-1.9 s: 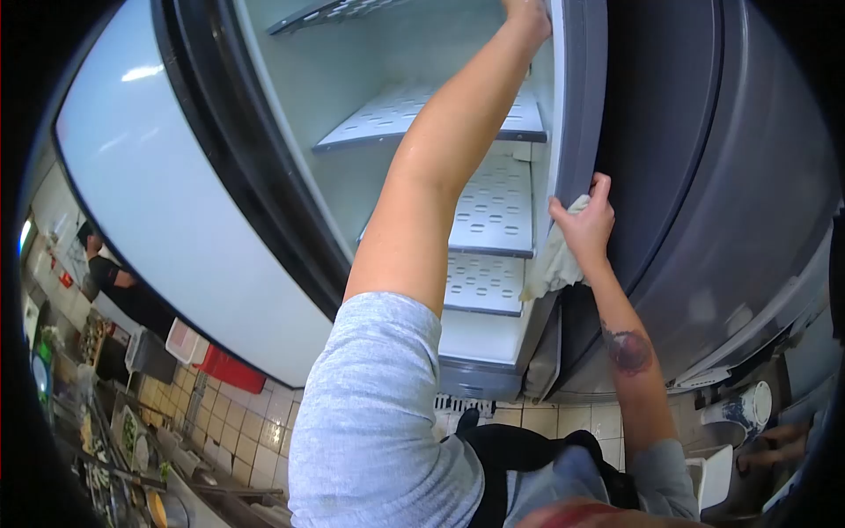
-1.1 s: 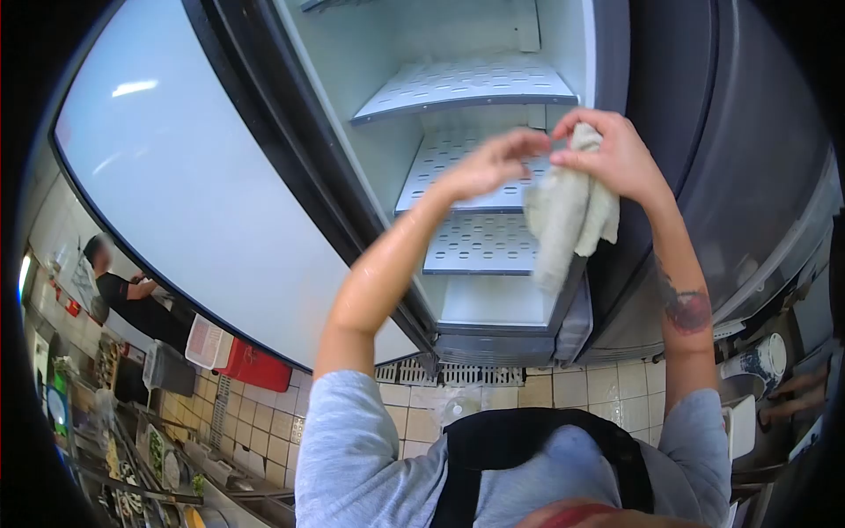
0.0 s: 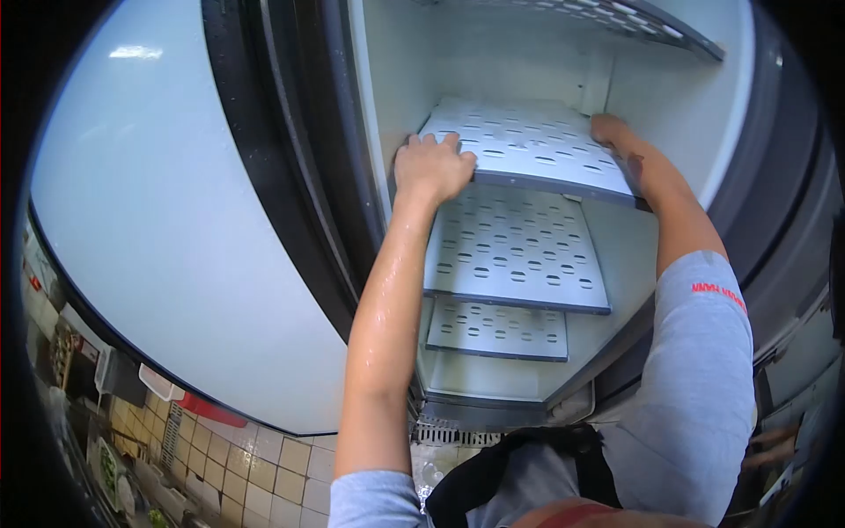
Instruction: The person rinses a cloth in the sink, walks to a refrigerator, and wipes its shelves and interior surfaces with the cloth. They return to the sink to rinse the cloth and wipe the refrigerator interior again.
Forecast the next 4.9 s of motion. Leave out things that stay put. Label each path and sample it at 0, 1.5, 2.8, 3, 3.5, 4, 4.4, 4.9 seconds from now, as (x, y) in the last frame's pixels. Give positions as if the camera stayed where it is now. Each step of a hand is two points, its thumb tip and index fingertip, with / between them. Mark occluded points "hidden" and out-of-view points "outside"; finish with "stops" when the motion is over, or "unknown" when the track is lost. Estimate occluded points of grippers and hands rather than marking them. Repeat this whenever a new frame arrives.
off-white cleaning cloth: hidden (458, 87) (563, 78) (608, 137) (524, 134) (441, 181) (591, 105) (518, 102)
left hand: (464, 152)/(450, 139) (456, 153)/(442, 117) outside outside outside outside outside outside/(420, 527)
right hand: (596, 126)/(596, 122) (467, 89)/(457, 85) (562, 62)/(547, 51) (593, 130)/(594, 131) (556, 148)/(537, 141) (476, 88)/(445, 83) (574, 76)/(581, 75) (519, 104)/(518, 100)

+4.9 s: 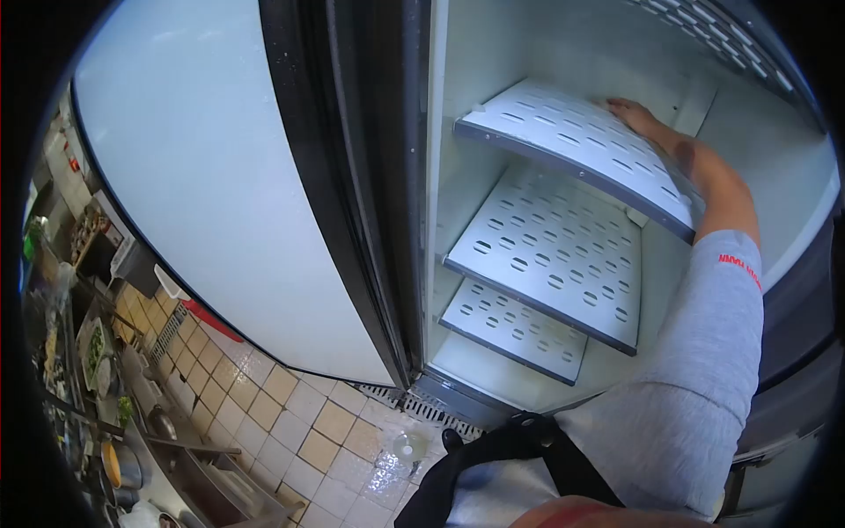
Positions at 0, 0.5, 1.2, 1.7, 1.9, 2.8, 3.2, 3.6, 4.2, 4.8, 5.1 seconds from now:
off-white cleaning cloth: (609, 104) (520, 103) (706, 235) (460, 416) (406, 439) (596, 298) (595, 225) (502, 207) (555, 321) (455, 345) (564, 343)
left hand: (368, 497)/(368, 495) (358, 504)/(359, 502) outside unknown
right hand: (609, 106)/(609, 102) (521, 90)/(504, 89) (721, 151)/(710, 136) unknown

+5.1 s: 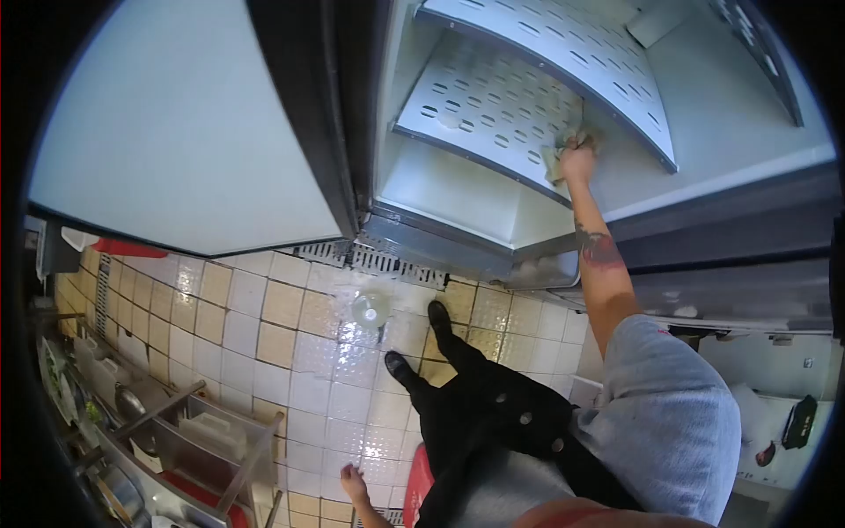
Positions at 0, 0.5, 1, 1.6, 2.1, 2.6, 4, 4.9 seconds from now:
off-white cleaning cloth: (561, 157) (567, 121) (565, 101) (457, 114) (497, 105) (456, 42) (504, 168) (425, 118)
left hand: (351, 465)/(350, 462) (382, 446)/(381, 443) (389, 482)/(388, 480) (382, 439)/(382, 436) (372, 474)/(371, 471) (417, 478)/(417, 477) (412, 458)/(412, 456) (409, 440)/(409, 441)
right hand: (572, 140)/(577, 140) (584, 103)/(587, 100) (580, 85)/(583, 77) (466, 113)/(455, 100) (532, 93)/(529, 89) (462, 43)/(461, 34) (506, 150)/(511, 146) (425, 117)/(419, 113)

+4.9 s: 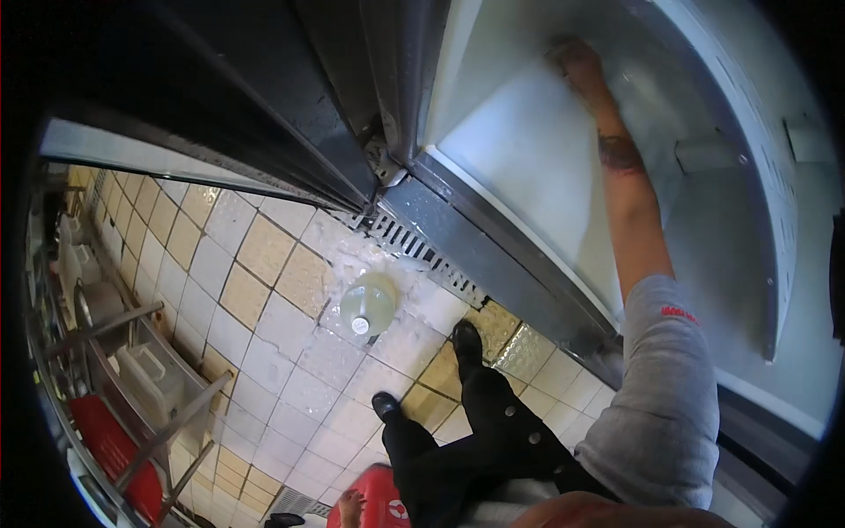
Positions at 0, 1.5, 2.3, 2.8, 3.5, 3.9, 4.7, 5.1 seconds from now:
off-white cleaning cloth: (560, 55) (635, 192) (462, 174) (631, 157) (463, 141) (406, 200) (568, 375) (475, 511)
left hand: (356, 492)/(356, 489) (351, 521)/(350, 515) outside outside/(348, 526) (340, 521)/(340, 514) outside (387, 504)/(383, 493) (458, 441)/(505, 432)
right hand: (560, 55)/(552, 45) (646, 163)/(662, 157) (474, 153)/(459, 144) (629, 137)/(638, 142) (476, 144)/(478, 132) (405, 235)/(383, 211) (576, 376)/(574, 370) outside

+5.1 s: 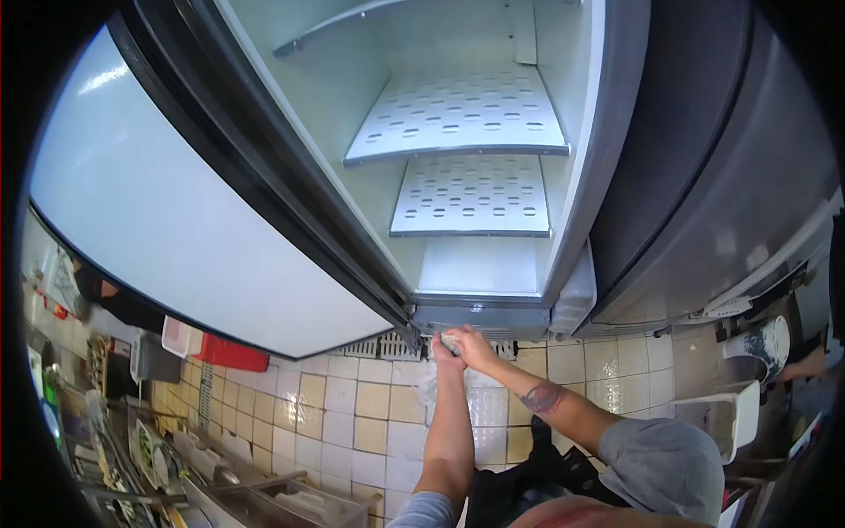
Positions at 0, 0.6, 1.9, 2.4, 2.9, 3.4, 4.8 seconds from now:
off-white cleaning cloth: (449, 343) (387, 334) (414, 339) (598, 290) (652, 164) (639, 118) (636, 119)
left hand: (440, 334)/(456, 330) (380, 320)/(399, 315) (385, 269)/(396, 278) (587, 116)/(579, 134) outside outside outside
right hand: (456, 341)/(449, 333) (366, 342)/(370, 327) (418, 335)/(415, 301) (610, 280)/(604, 265) (644, 164)/(673, 140) (602, 130)/(635, 108) (599, 128)/(633, 102)

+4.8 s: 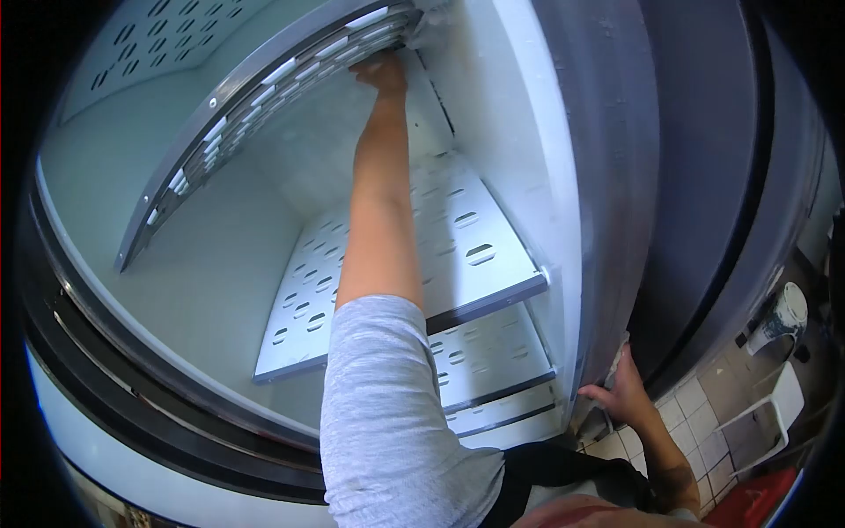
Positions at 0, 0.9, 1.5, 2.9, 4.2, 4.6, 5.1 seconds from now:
off-white cleaning cloth: (615, 362) (616, 364) (614, 364) (639, 508) (487, 350) (436, 307) (380, 363)
left hand: (377, 42)/(358, 49) (384, 55)/(378, 54) (438, 151)/(440, 158) (445, 318)/(415, 290) (402, 400)/(378, 381) (398, 398)/(374, 378) (380, 405)/(364, 394)
right hand: (580, 392)/(610, 337) (582, 394)/(610, 341) (582, 394)/(611, 338) (640, 502)/(642, 482) (475, 321)/(502, 292) (416, 267)/(421, 251) (362, 361)/(357, 360)

